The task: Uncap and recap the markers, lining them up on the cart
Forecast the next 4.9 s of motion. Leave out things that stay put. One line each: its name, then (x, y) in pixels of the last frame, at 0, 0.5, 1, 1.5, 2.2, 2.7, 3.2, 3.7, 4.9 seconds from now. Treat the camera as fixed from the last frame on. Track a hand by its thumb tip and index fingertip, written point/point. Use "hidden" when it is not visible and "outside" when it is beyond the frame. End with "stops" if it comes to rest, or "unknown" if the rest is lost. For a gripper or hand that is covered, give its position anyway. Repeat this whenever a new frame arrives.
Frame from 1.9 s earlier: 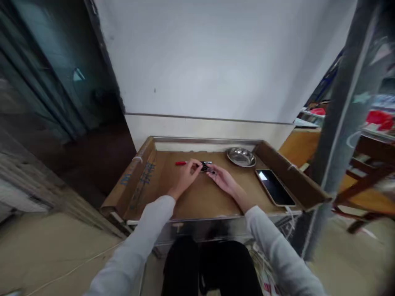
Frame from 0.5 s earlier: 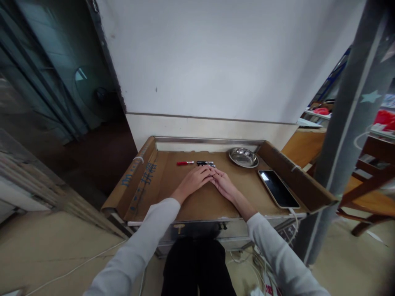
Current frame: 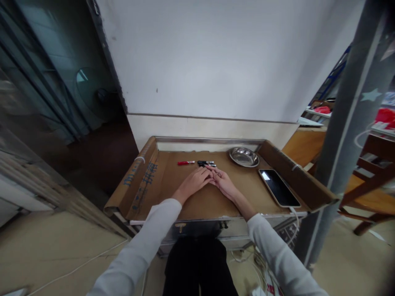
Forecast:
red marker: (186, 163) (186, 163) (186, 163) (188, 165) (208, 171) (204, 172) (210, 181) (209, 178) (209, 176)
left hand: (213, 179)/(211, 179) (208, 179)/(209, 179) (207, 175)/(209, 176) (185, 167)/(186, 165) (206, 176)/(207, 166) (198, 172)/(196, 167) (206, 183)/(208, 181) (205, 178)/(208, 177) (185, 174)/(184, 169)
right hand: (212, 172)/(207, 166) (211, 178)/(208, 171) (214, 173)/(212, 174) (216, 174)/(213, 174) (209, 172)/(207, 171) (221, 174)/(217, 171) (219, 178)/(221, 177) (214, 182)/(212, 177) (230, 177)/(230, 176)

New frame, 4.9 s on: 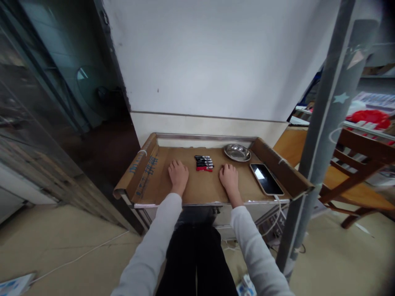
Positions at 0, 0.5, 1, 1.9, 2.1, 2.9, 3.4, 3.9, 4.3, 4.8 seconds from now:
left hand: (183, 167)/(182, 163) (201, 172)/(201, 170) (202, 173)/(201, 172) (199, 166)/(201, 166) (198, 169)/(201, 169) (201, 166)/(201, 166) (200, 164)/(200, 163) (200, 164)/(198, 166) (204, 168)/(203, 164) (203, 170)/(205, 166)
right hand: (224, 170)/(223, 169) (211, 171)/(211, 170) (216, 164)/(216, 164) (209, 166)/(208, 166) (211, 165)/(211, 166) (207, 167)/(205, 167) (206, 168)/(205, 167) (208, 166)/(206, 166) (207, 167)/(205, 166) (219, 163)/(218, 165)

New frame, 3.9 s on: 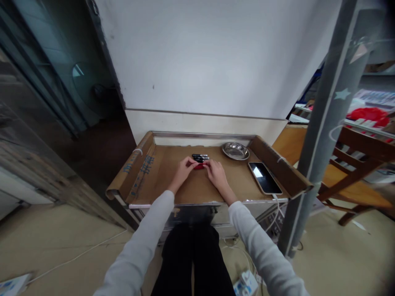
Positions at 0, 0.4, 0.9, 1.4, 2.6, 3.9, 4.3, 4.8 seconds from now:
red marker: (200, 166) (201, 166) (200, 167) (197, 160) (178, 159) stops
black marker: (202, 162) (202, 162) (202, 162) (202, 162) (203, 165) (198, 169) (197, 166) (188, 160)
right hand: (205, 165)/(203, 165) (205, 166)/(203, 165) (217, 162)/(216, 164) (206, 169)/(210, 152) (209, 168)/(209, 167) (213, 166)/(212, 165) (210, 166)/(208, 164) (207, 170)/(206, 154)

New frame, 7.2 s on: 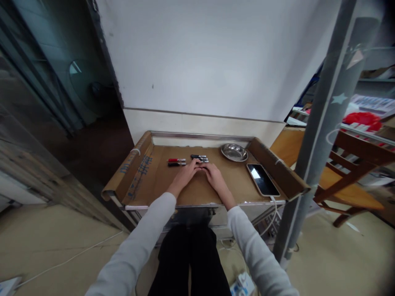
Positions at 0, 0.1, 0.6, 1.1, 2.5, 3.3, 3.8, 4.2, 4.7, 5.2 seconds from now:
black marker: (200, 165) (200, 165) (201, 169) (199, 168) (175, 164) stops
black marker: (201, 159) (201, 159) (201, 159) (201, 159) (201, 159) (202, 161) (203, 166) (203, 171) (200, 163) (182, 165)
left hand: (199, 168)/(202, 163) (200, 168)/(202, 163) (202, 171)/(203, 165) (201, 170)/(202, 168) (195, 163)/(197, 161) (199, 164)/(203, 162) (202, 166)/(203, 161) (204, 171)/(205, 170) (199, 166)/(201, 163) (182, 167)/(183, 164)
right hand: (204, 169)/(199, 167) (203, 170)/(199, 168) (211, 166)/(207, 164) (211, 167)/(205, 166) (207, 165)/(206, 163) (204, 165)/(202, 164) (214, 164)/(213, 163) (215, 164)/(213, 164) (210, 165)/(207, 162) (213, 164)/(211, 162)

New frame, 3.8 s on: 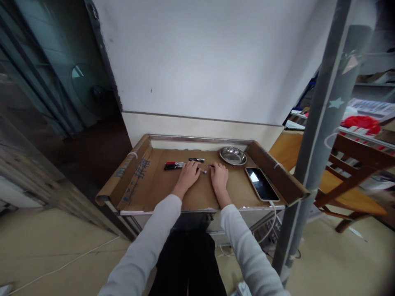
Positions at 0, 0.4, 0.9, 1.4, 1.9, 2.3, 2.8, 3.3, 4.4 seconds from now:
black marker: (201, 170) (201, 175) (198, 167) (179, 169) (171, 168) stops
black marker: (197, 160) (197, 160) (197, 160) (197, 160) (197, 160) (197, 160) (197, 159) (197, 159) (201, 168)
left hand: (200, 170)/(201, 164) (202, 175)/(203, 174) (197, 170)/(199, 166) (180, 170)/(181, 168) (190, 170)/(191, 166) (194, 164)/(194, 162) (197, 165)/(197, 165) (201, 165)/(204, 162) (200, 171)/(201, 169)
right hand: (213, 167)/(211, 167) (213, 168)/(211, 167) (208, 169)/(205, 165) (211, 168)/(210, 165) (207, 169)/(205, 163) (206, 168)/(207, 168) (208, 167)/(208, 167) (205, 166)/(203, 166) (207, 171)/(205, 166)

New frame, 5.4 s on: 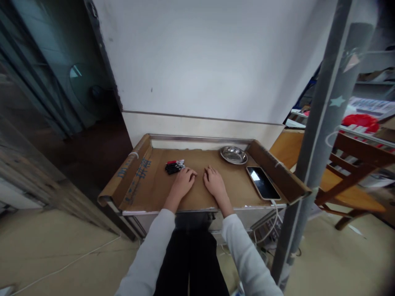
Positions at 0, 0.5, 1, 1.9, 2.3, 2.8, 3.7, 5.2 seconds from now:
black marker: (174, 171) (174, 171) (174, 171) (174, 171) (174, 171) (174, 171) (179, 165) (197, 155)
black marker: (189, 171) (193, 165) (198, 159) (191, 156) (194, 162) (200, 164) stops
left hand: (193, 177)/(197, 176) (176, 176)/(175, 172) (198, 162)/(198, 154) (189, 154)/(188, 152) (193, 164)/(195, 163) (199, 168)/(201, 165) (179, 171)/(178, 168) (189, 157)/(187, 156)
right hand: (206, 174)/(205, 168) (206, 173)/(206, 170) (202, 159)/(199, 159) (206, 161)/(205, 157) (198, 169)/(195, 165) (204, 167)/(200, 168) (204, 165)/(202, 164) (207, 161)/(206, 157)

